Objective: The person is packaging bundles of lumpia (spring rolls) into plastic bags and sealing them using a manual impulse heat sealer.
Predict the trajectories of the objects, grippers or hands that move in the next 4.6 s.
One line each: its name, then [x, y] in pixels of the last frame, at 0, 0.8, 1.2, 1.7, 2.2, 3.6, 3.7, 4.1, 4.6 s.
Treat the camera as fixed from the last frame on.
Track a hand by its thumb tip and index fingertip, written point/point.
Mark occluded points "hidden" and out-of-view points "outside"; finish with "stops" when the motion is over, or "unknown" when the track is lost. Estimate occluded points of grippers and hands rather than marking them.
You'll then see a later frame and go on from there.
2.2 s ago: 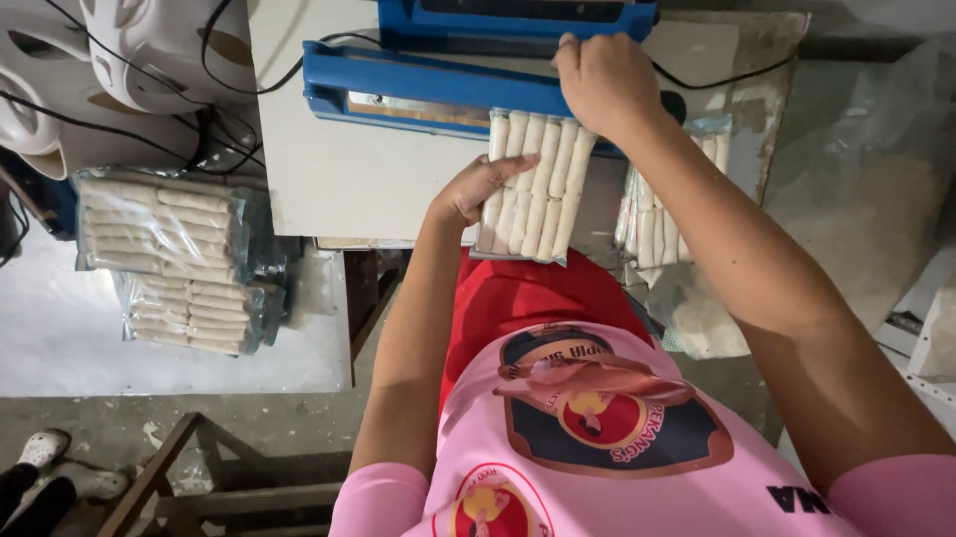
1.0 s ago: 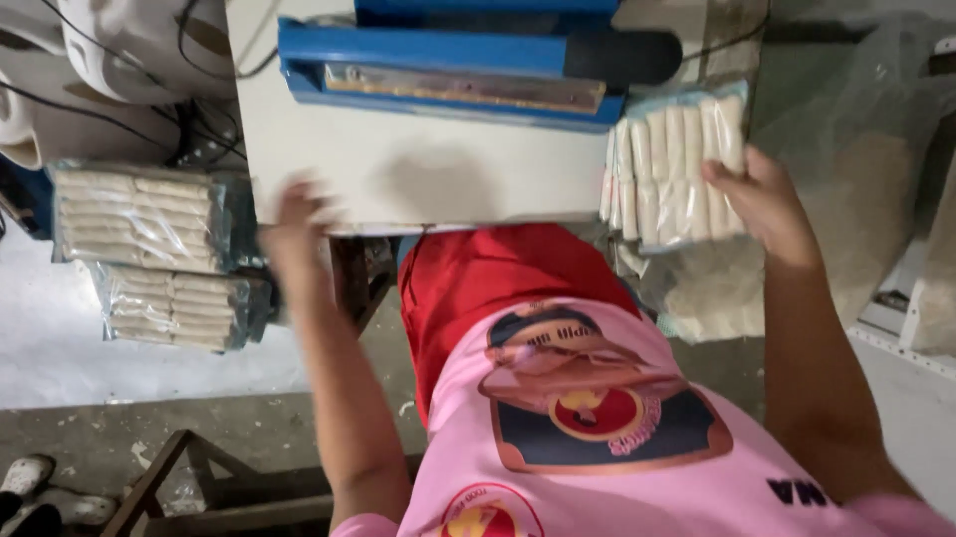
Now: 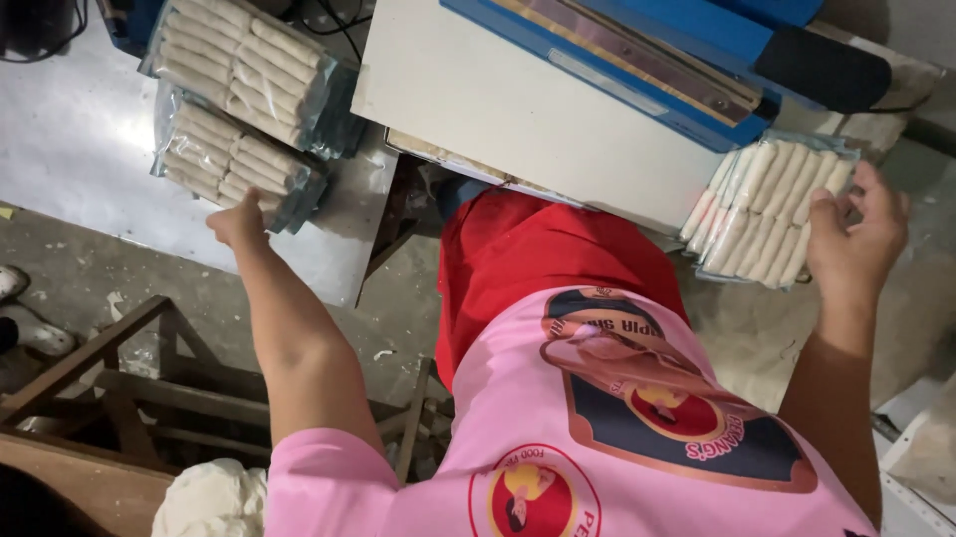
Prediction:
plastic pack of lumpia: [236, 167] [486, 244] [674, 210] [702, 199] [703, 204] [680, 177] [681, 175] [693, 187] [696, 174]
left hand: [255, 188]/[224, 217] [454, 252]/[467, 212] [633, 245]/[654, 162] [619, 197]/[629, 181] [624, 180]/[633, 179] [660, 171]/[668, 178] [657, 172]/[665, 175] [671, 190]/[677, 178] [653, 152]/[678, 134]
right hand: [826, 193]/[861, 166] [678, 209]/[692, 170] [629, 204]/[639, 172] [665, 208]/[687, 176] [667, 205]/[677, 176] [655, 199]/[657, 186] [666, 198]/[671, 171] [668, 198]/[705, 152] [726, 155]/[726, 159]

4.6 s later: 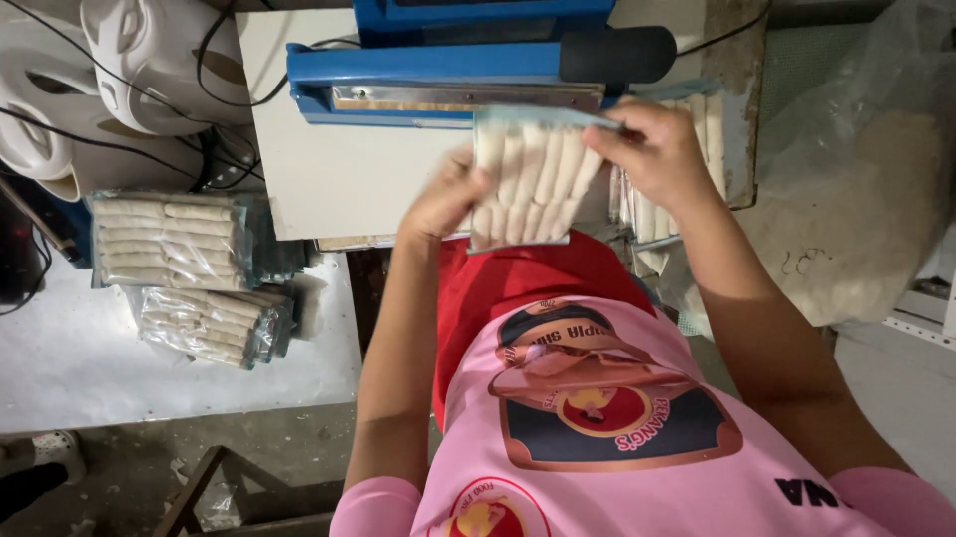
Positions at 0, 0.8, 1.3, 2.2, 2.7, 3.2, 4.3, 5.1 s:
plastic pack of lumpia: [532, 176] [523, 163] [519, 170] [518, 173] [521, 165] [524, 164] [698, 160] [683, 154]
plastic pack of lumpia: [206, 324] [206, 324] [206, 324] [206, 324] [206, 324] [206, 324] [204, 317] [199, 275]
left hand: [498, 169]/[526, 139] [515, 143]/[518, 145] [512, 144]/[517, 150] [515, 144]/[519, 152] [516, 141]/[518, 147] [518, 138]/[523, 140] [180, 293]/[151, 316] [212, 298]/[178, 301]
right hand: [578, 136]/[582, 138] [615, 6]/[614, 35] [535, 23]/[568, 81] [540, 28]/[561, 79] [541, 17]/[555, 72] [666, 30]/[607, 29] [721, 140]/[750, 142] [715, 113]/[717, 87]

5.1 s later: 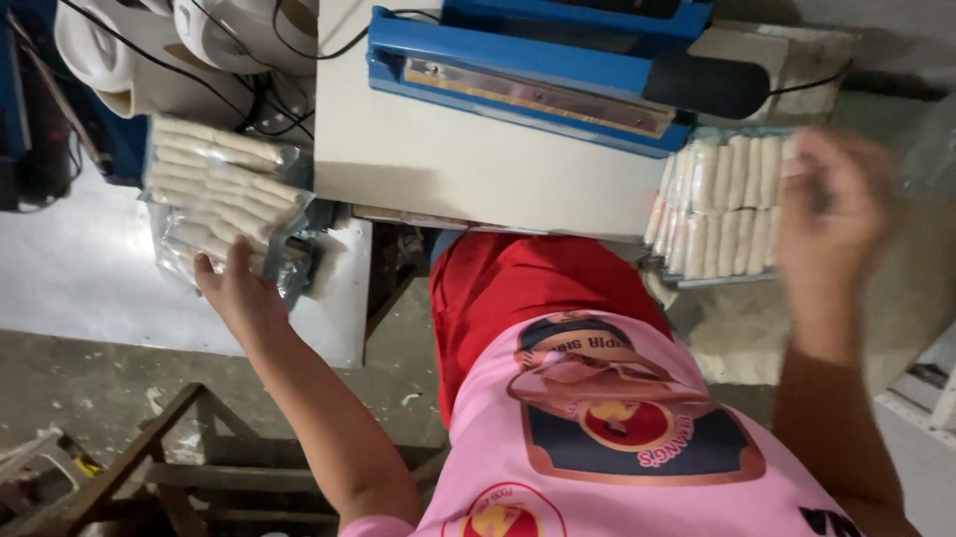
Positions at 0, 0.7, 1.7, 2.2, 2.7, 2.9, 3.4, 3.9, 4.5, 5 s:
plastic pack of lumpia: [236, 216] [585, 195] [553, 186] [552, 192] [577, 193] [590, 196] [594, 194] [593, 192] [581, 172] [576, 172]
left hand: [247, 242]/[211, 237] [550, 228]/[549, 185] [570, 204]/[577, 176] [548, 168]/[560, 164] [571, 220]/[581, 162] [583, 194]/[589, 182] [582, 186]/[590, 177] [569, 169]/[592, 163] [583, 159]/[586, 162] [577, 149]/[567, 158]
right hand: [788, 168]/[799, 143] [587, 210]/[585, 175] [578, 213]/[567, 172] [580, 208]/[554, 183] [586, 204]/[583, 157] [596, 209]/[609, 187] [609, 203]/[622, 182] [621, 192]/[634, 180] [638, 111]/[651, 107] [747, 35]/[725, 48]

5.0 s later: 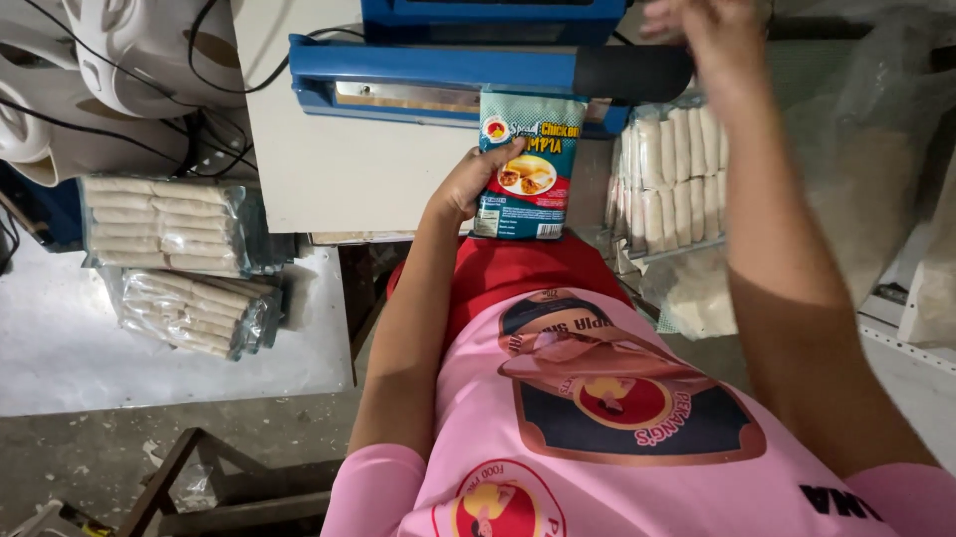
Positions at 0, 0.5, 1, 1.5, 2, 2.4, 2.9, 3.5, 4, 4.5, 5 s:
plastic pack of lumpia: [527, 166] [524, 164] [528, 164] [528, 164] [529, 164] [531, 164] [529, 167] [530, 164] [529, 162] [483, 170] [448, 184]
left hand: [523, 145]/[516, 152] [524, 142]/[527, 154] [525, 143]/[523, 154] [524, 140]/[526, 149] [526, 141]/[527, 150] [527, 141]/[528, 152] [524, 142]/[524, 152] [526, 139]/[527, 150] [527, 140]/[527, 147] [496, 173]/[483, 175] [330, 198]/[323, 154]
right hand: [666, 11]/[649, 25] [542, 21]/[546, 76] [546, 18]/[554, 74] [543, 22]/[550, 71] [543, 22]/[552, 77] outside/[564, 28] outside/[593, 29] [677, 15]/[625, 33] [687, 12]/[632, 29] [673, 17]/[631, 28] [673, 29]/[642, 32]

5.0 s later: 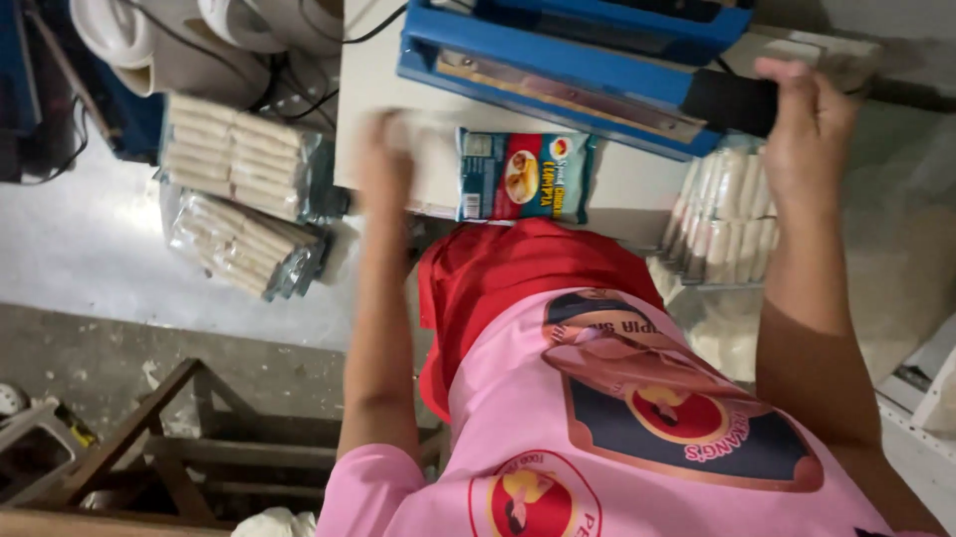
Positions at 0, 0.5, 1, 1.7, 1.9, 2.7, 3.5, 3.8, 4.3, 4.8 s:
plastic pack of lumpia: [236, 157] [239, 153] [443, 202] [619, 202] [610, 194] [633, 196] [597, 180] stops
left hand: [398, 165]/[403, 121] [274, 165]/[247, 192] [398, 210]/[387, 183] [543, 218]/[519, 154] [592, 219]/[602, 154] [635, 173]/[640, 160] [607, 161]/[603, 165] stops
right hand: [797, 71]/[760, 67] [795, 77]/[763, 68] [567, 209]/[576, 157] [620, 214]/[634, 183] [610, 210]/[624, 177] [681, 182]/[686, 168] [662, 124]/[674, 128] [835, 42]/[788, 51] [676, 26]/[662, 91] [672, 32]/[669, 91]

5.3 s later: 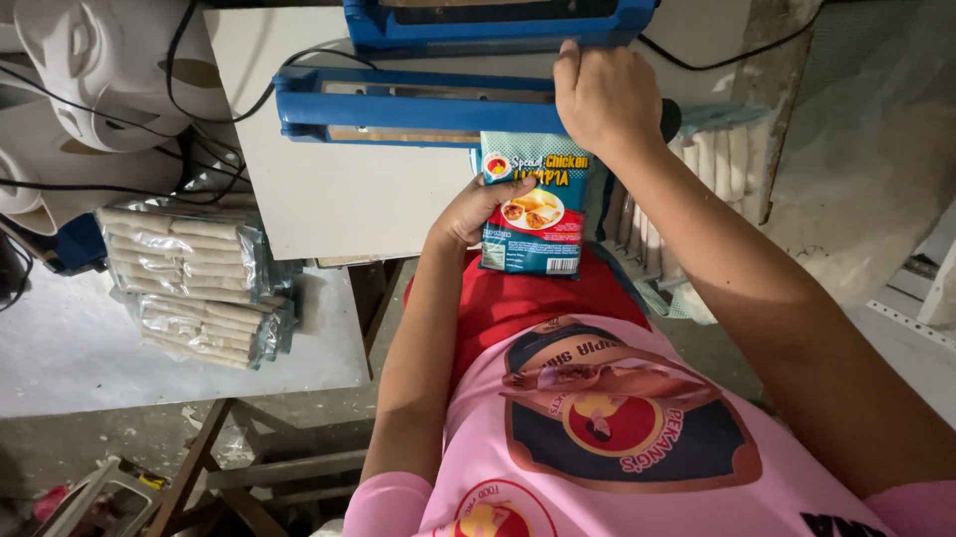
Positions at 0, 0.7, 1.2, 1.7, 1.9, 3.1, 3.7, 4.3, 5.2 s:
blue impulse heat sealer with black handle: [472, 112] [481, 129] stops
plastic pack of lumpia: [533, 203] [534, 202] [525, 199] [515, 192] [523, 192] [546, 193] [524, 193] [520, 227] [520, 227]
plastic pack of lumpia: [182, 251] [182, 251] [182, 251] [182, 251] [182, 251] [186, 256] [267, 328] [554, 268] [532, 279]
left hand: [532, 186]/[538, 179] [531, 184]/[537, 178] [533, 203]/[537, 182] [555, 174]/[550, 161] [548, 226]/[539, 175] [232, 262]/[222, 291] [270, 344]/[227, 335] [527, 298]/[516, 238] [526, 269]/[540, 255]
right hand: [568, 45]/[577, 98] [600, 33]/[571, 75] [653, 168]/[602, 146] [576, 219]/[573, 213] [538, 234]/[542, 179] [582, 216]/[605, 216] [576, 209]/[610, 183] [554, 269]/[548, 234] [554, 262]/[555, 255]

